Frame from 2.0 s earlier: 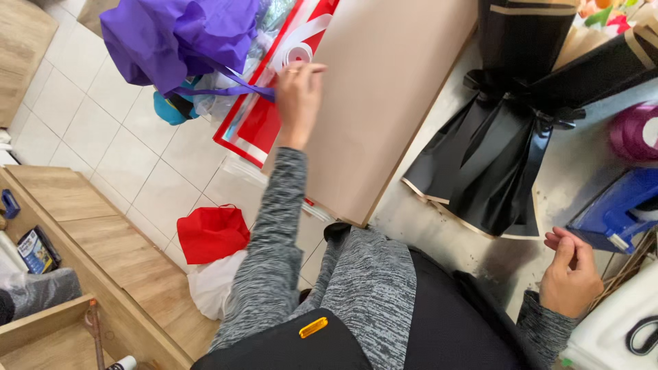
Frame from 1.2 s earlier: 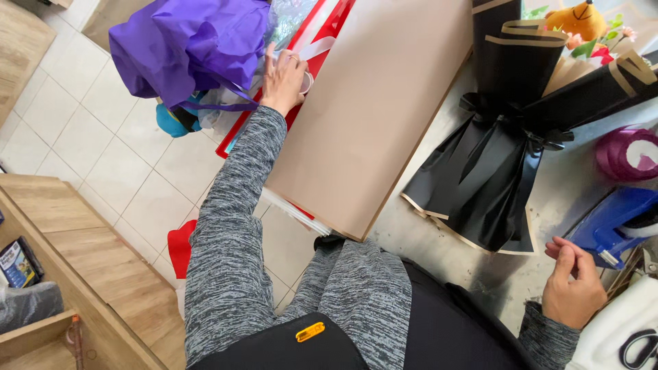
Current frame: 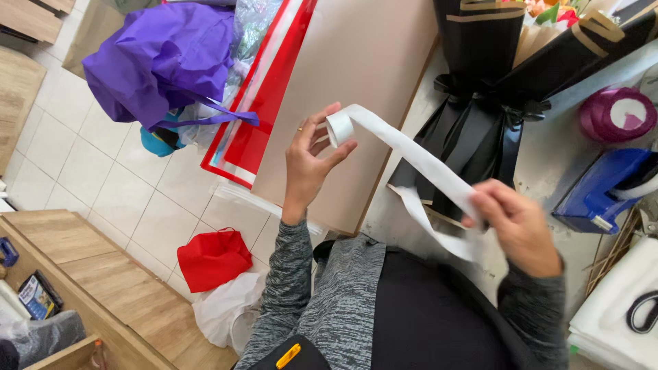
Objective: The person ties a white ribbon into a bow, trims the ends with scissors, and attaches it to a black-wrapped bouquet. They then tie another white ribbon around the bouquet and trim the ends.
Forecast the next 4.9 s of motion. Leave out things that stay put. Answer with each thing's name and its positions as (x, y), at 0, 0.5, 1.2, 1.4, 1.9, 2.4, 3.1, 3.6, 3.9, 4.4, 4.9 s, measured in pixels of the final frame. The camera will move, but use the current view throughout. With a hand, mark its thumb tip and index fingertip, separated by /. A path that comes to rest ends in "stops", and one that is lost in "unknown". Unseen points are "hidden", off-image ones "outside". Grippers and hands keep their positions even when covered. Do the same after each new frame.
white ribbon spool: (339, 127) (370, 112) (358, 119) stops
white satin ribbon length: (432, 170) (455, 166) (518, 168) (533, 161) (498, 180) (408, 155) (428, 145) (410, 144) (380, 131) (331, 107) (387, 125)
left hand: (355, 147)/(337, 111) (351, 131)/(366, 98) (359, 135)/(363, 111) (362, 140)/(362, 87) (453, 214)/(456, 206) (378, 173)/(391, 153) (423, 176)/(420, 173) (422, 163)/(404, 151) (394, 140)/(388, 132) (322, 101)/(318, 91) (380, 130)/(378, 117)
right hand: (476, 200)/(463, 206) (492, 240)/(489, 226) (642, 257)/(649, 249) (636, 252)/(653, 232) (497, 197)/(490, 183) (443, 186)/(447, 188) (435, 181)/(430, 165) (427, 155)/(425, 148) (427, 171)/(429, 120) (438, 186)/(414, 165) (397, 201)/(391, 188)

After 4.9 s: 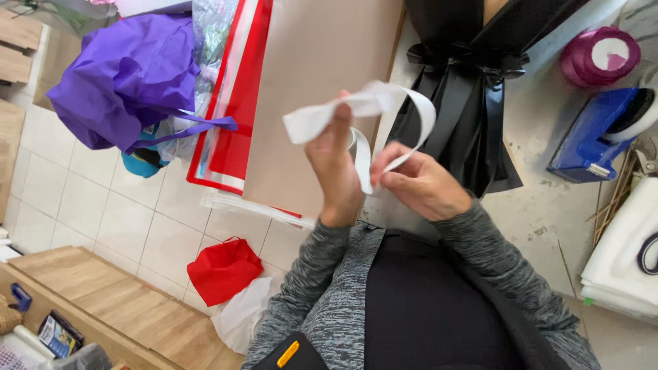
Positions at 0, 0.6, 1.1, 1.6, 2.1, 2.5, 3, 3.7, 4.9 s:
white satin ribbon length: (355, 107) (396, 130) (398, 139) (402, 138) (404, 138) (399, 123) (337, 31) (390, 128) (380, 137)
left hand: (349, 113)/(347, 101) (392, 142)/(387, 128) (389, 164)/(388, 135) (390, 147)/(393, 136) (393, 151)/(394, 141) (388, 134)/(382, 131) (324, 47)/(320, 53) (378, 136)/(378, 127) (371, 148)/(368, 142)
right hand: (382, 184)/(374, 172) (400, 145)/(398, 131) (402, 153)/(401, 149) (405, 151)/(402, 144) (403, 150)/(399, 148) (397, 152)/(398, 140) (391, 174)/(389, 168) (398, 116)/(402, 125) (387, 123)/(384, 133)

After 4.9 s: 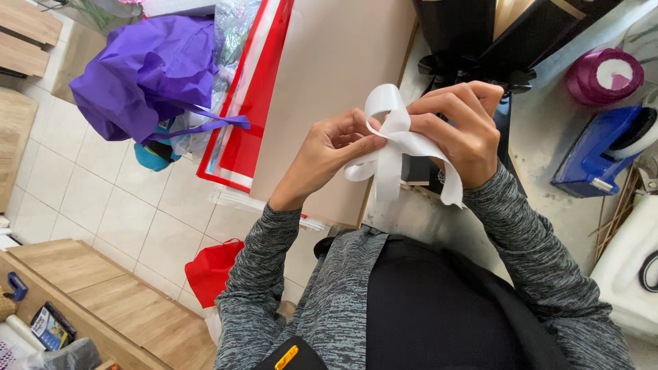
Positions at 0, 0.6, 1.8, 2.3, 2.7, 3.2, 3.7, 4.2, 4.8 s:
white satin ribbon length: (394, 136) (364, 149) (366, 89) (359, 91) (370, 86) (380, 93) (393, 116) (405, 127) (413, 121)
left hand: (383, 147)/(381, 141) (343, 165)/(343, 163) (359, 96)/(349, 103) (331, 85)/(339, 92) (338, 87)/(342, 92) (340, 104)/(347, 105) (375, 120)/(373, 124) (393, 137)/(385, 124) (404, 146)/(402, 128)
right hand: (403, 120)/(399, 130) (431, 31)/(416, 38) (387, 157)/(384, 154) (401, 176)/(377, 137) (422, 166)/(406, 151) (452, 144)/(437, 92) (393, 147)/(400, 136) (398, 143)/(404, 135) (400, 137)/(404, 125)

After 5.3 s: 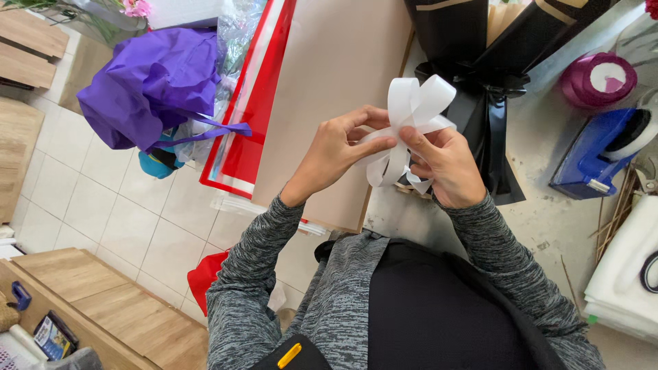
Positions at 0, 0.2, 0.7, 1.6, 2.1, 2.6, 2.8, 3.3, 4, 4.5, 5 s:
left hand: (399, 146)/(399, 124) (406, 154)/(402, 124) (395, 138)/(397, 122) (392, 136)/(391, 133) (397, 138)/(394, 133) (393, 129)/(391, 126) (397, 134)/(397, 122) (396, 135)/(401, 117) (390, 140)/(376, 139) (396, 140)/(395, 127) (403, 143)/(400, 130)
right hand: (403, 133)/(400, 128) (404, 129)/(403, 122) (399, 133)/(400, 131) (408, 127)/(422, 104) (419, 123)/(423, 114) (396, 137)/(397, 128) (400, 135)/(401, 121) (404, 134)/(406, 118) (405, 134)/(408, 124) (400, 140)/(401, 128) (403, 140)/(406, 123)

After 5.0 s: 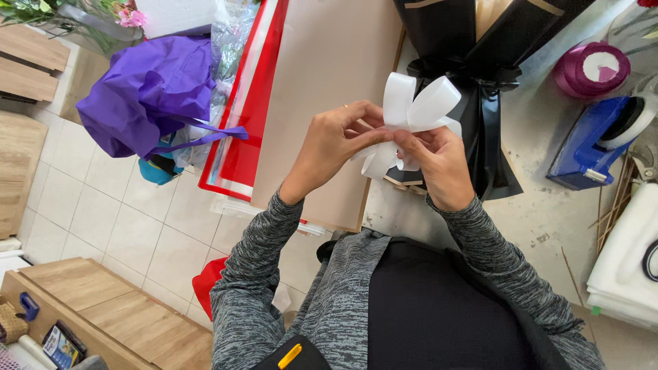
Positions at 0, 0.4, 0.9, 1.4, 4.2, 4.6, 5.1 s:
white satin ribbon length: (407, 123) (420, 118) (413, 72) (397, 1) (412, 27) (314, 67) (275, 123)
black-and-white handled scissors: (651, 261) (651, 261) (651, 261) outside (492, 156) (536, 217) (537, 201)
left hand: (393, 139)/(389, 126) (402, 138)/(395, 135) (387, 80)/(375, 79) outside/(364, 0) (374, 15)/(337, 34) (305, 78)/(307, 88) (269, 133)/(274, 133)
right hand: (393, 136)/(396, 120) (404, 139)/(407, 126) outside outside (485, 196)/(531, 169) (532, 244)/(564, 248) (533, 233)/(560, 223)

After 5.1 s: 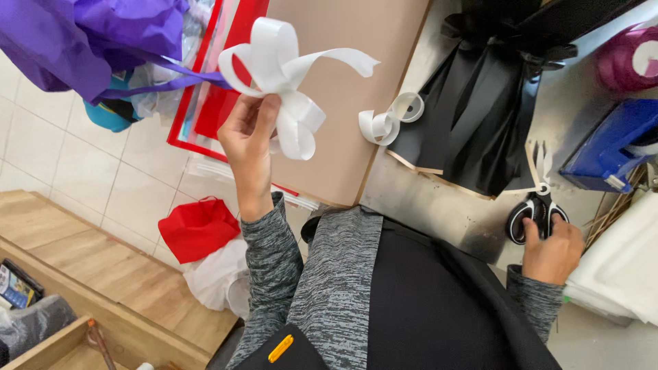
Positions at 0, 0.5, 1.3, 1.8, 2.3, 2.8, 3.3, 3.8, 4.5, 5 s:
white satin ribbon length: (280, 87) (353, 101) (425, 104) (423, 104) (428, 106) (465, 117) (508, 136) (528, 156) (508, 162) (502, 168)
left hand: (272, 103)/(276, 100) (338, 121)/(340, 118) (408, 122)/(399, 123) (406, 121)/(392, 125) (410, 123)/(398, 124) (447, 131)/(432, 134) (494, 161)/(490, 151) (505, 180)/(491, 176) (498, 181)/(488, 175) (493, 187)/(483, 177)
right hand: (529, 226)/(557, 220) (454, 152)/(447, 144) (420, 125)/(430, 125) (420, 120)/(430, 133) (427, 121)/(434, 138) (458, 127)/(468, 147) (489, 155)/(502, 150) (513, 178)/(528, 161) (503, 177)/(520, 167) (495, 181)/(514, 177)

